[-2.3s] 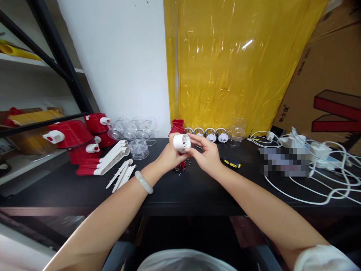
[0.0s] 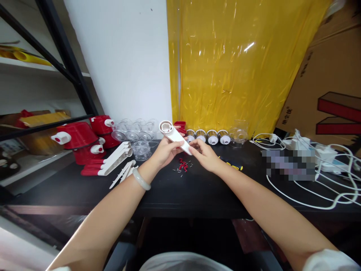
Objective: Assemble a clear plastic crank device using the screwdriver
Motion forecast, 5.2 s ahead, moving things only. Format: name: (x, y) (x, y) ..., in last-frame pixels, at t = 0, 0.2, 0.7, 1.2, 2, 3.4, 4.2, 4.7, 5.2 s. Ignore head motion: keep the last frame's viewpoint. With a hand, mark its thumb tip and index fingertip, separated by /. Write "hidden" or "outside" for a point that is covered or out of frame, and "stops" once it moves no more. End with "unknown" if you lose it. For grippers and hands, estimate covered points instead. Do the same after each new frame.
white plastic crank handle: (175, 137) (180, 138) (182, 138) (182, 138) (182, 138) (173, 134) (191, 143) (194, 144) (193, 145)
left hand: (184, 142)/(183, 131) (186, 142)/(184, 129) (189, 144)/(184, 135) (189, 143)/(183, 135) (188, 139)/(182, 134) (179, 134)/(175, 130) (191, 150)/(192, 148) (191, 150)/(186, 156) (191, 150)/(184, 155)
right hand: (189, 149)/(188, 147) (186, 154)/(187, 150) (185, 155)/(188, 154) (186, 154)/(188, 154) (186, 151)/(187, 152) (189, 147)/(190, 142) (194, 144)/(196, 131) (196, 144)/(202, 129) (195, 143)/(201, 135)

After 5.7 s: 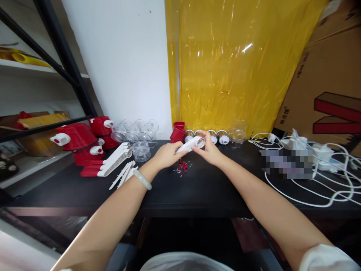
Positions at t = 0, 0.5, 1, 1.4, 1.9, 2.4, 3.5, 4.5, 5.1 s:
white plastic crank handle: (189, 146) (176, 146) (176, 152) (176, 152) (178, 151) (155, 154) stops
black and yellow screwdriver: hidden (217, 157) (218, 152) (220, 150) (220, 149) (218, 151) (217, 142) stops
left hand: (187, 152)/(183, 152) (176, 151)/(170, 153) (172, 155)/(168, 156) (172, 156)/(169, 156) (178, 151)/(178, 145) (191, 161)/(188, 160) (187, 150)/(183, 145) (187, 151)/(184, 147) (186, 153)/(185, 150)
right hand: (192, 147)/(197, 133) (216, 160)/(218, 156) (225, 155)/(221, 152) (231, 147)/(224, 146) (229, 150)/(223, 147) (226, 152)/(221, 149) (226, 142)/(223, 140) stops

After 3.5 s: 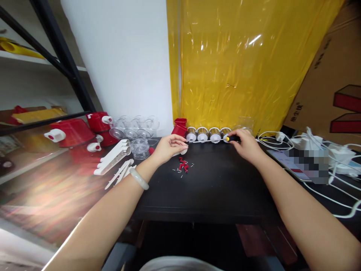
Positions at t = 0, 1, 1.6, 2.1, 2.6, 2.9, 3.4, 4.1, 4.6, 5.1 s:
small metal screw: (187, 142) (188, 146) (188, 150) (188, 150) (188, 150) (187, 150) (187, 150) stops
left hand: (188, 149)/(185, 143) (188, 149)/(185, 145) (187, 152)/(186, 149) (188, 152)/(187, 149) (188, 153)/(187, 149) (187, 152)/(187, 149) (186, 152)/(187, 149) (186, 152)/(187, 149) (178, 145)/(177, 143) (175, 155)/(178, 145)

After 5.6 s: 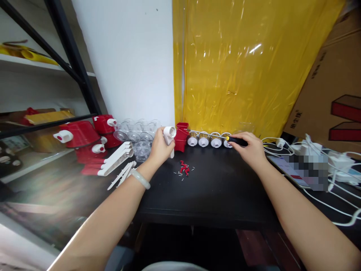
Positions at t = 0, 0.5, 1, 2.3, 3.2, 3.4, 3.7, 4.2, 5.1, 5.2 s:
black and yellow screwdriver: (221, 137) (216, 139) (213, 146) (213, 146) (213, 142) (212, 142) (213, 141) stops
right hand: (230, 142)/(230, 137) (226, 146)/(223, 140) (223, 150)/(221, 147) (222, 151)/(220, 147) (233, 138)/(232, 138) (235, 144)/(234, 135) (235, 138)/(236, 135) (236, 136)/(235, 135) (238, 134)/(238, 137) (238, 135)/(239, 137)

